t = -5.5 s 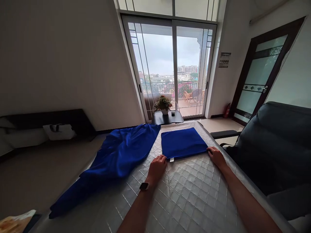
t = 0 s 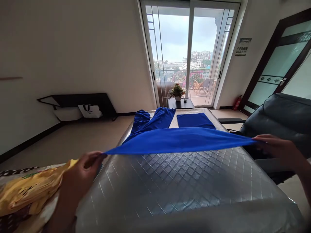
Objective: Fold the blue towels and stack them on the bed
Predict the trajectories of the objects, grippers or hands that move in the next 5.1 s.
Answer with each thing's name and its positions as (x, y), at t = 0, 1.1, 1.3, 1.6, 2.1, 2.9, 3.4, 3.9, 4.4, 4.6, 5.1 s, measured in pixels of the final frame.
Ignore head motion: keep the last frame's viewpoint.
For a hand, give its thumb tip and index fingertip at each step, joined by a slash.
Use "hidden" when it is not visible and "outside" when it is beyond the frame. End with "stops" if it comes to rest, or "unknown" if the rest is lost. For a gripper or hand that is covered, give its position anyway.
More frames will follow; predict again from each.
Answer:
blue towel with white tag: (179, 140) (179, 169) (181, 169) (182, 169) (177, 168) (179, 168) stops
left hand: (104, 155)/(101, 154) (113, 203)/(117, 193) (135, 172)/(139, 166) (149, 153)/(149, 149) (139, 150)/(139, 146) stops
right hand: (258, 144)/(254, 139) (248, 185)/(242, 180) (235, 163)/(230, 162) (212, 145)/(209, 142) (212, 145)/(212, 139) (214, 140)/(213, 135) unknown

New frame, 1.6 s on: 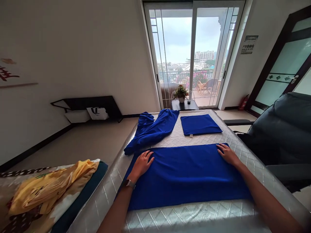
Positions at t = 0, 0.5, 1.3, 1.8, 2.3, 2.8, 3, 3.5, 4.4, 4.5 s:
left hand: (153, 157)/(154, 152) (144, 154)/(143, 149) (146, 154)/(145, 149) (146, 154)/(145, 148) (146, 154)/(145, 148) (146, 154)/(145, 149) (145, 154)/(145, 148) (144, 154)/(143, 148) (138, 202)/(135, 184) (138, 202)/(135, 184)
right hand: (219, 149)/(216, 145) (219, 149)/(219, 143) (221, 144)/(220, 138) unknown

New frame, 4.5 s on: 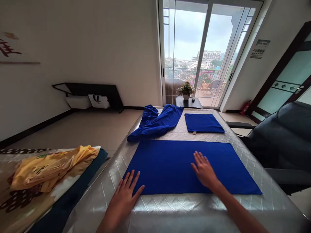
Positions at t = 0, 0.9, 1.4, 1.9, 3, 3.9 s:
left hand: (141, 188)/(139, 172) (136, 184)/(132, 172) (151, 144)/(151, 141) stops
right hand: (193, 164)/(195, 154) (244, 180)/(245, 170) (200, 155)/(198, 151) (152, 148)/(155, 141) (214, 145)/(215, 140) (186, 157)/(187, 147)

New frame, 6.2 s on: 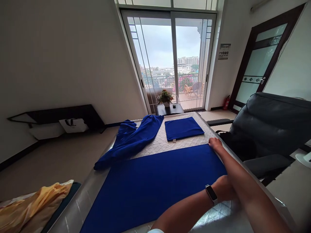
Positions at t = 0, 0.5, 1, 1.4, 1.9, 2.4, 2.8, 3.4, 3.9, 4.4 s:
blue towel with white tag: (163, 183) (164, 186) (155, 189) (143, 193) (137, 195) (137, 196) (137, 197) (129, 196) (144, 196) (141, 181)
right hand: (210, 144)/(209, 143) (207, 142)/(209, 140) (193, 139)/(194, 140) (141, 149)/(140, 148) (115, 166)/(112, 167) (113, 170)/(111, 170) (114, 163)/(112, 162) (155, 148)/(153, 146) (183, 137)/(181, 134) (191, 137)/(190, 134)

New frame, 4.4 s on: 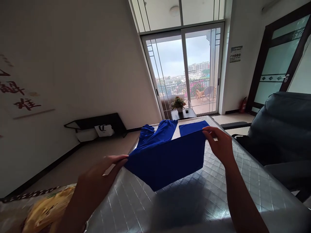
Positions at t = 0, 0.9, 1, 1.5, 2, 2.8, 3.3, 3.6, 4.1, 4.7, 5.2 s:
blue towel with white tag: (169, 159) (182, 175) (180, 175) (179, 176) (176, 175) (173, 146) (177, 171) (178, 171) (179, 173) (179, 176) (179, 177)
right hand: (203, 132)/(203, 130) (171, 164)/(168, 164) (182, 178)/(181, 181) (214, 199)/(210, 202) (222, 184)/(216, 177) (206, 128)/(205, 127) (209, 183)/(206, 184) (213, 187)/(208, 186) (218, 193)/(210, 191) (217, 197)/(211, 197) (200, 183)/(199, 173)

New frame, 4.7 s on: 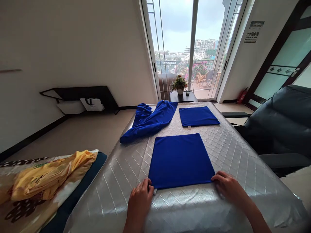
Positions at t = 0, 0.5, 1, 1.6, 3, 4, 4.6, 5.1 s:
left hand: (150, 185)/(153, 184) (167, 177)/(170, 173) (197, 171)/(193, 158) (165, 176)/(154, 164) (164, 161)/(155, 152) (189, 144)/(185, 137) (163, 144)/(158, 138) (163, 143)/(157, 138)
right hand: (217, 181)/(211, 181) (201, 168)/(199, 158) (200, 170)/(202, 158) (200, 168)/(200, 157) (195, 147)/(196, 139) (192, 142)/(194, 135) stops

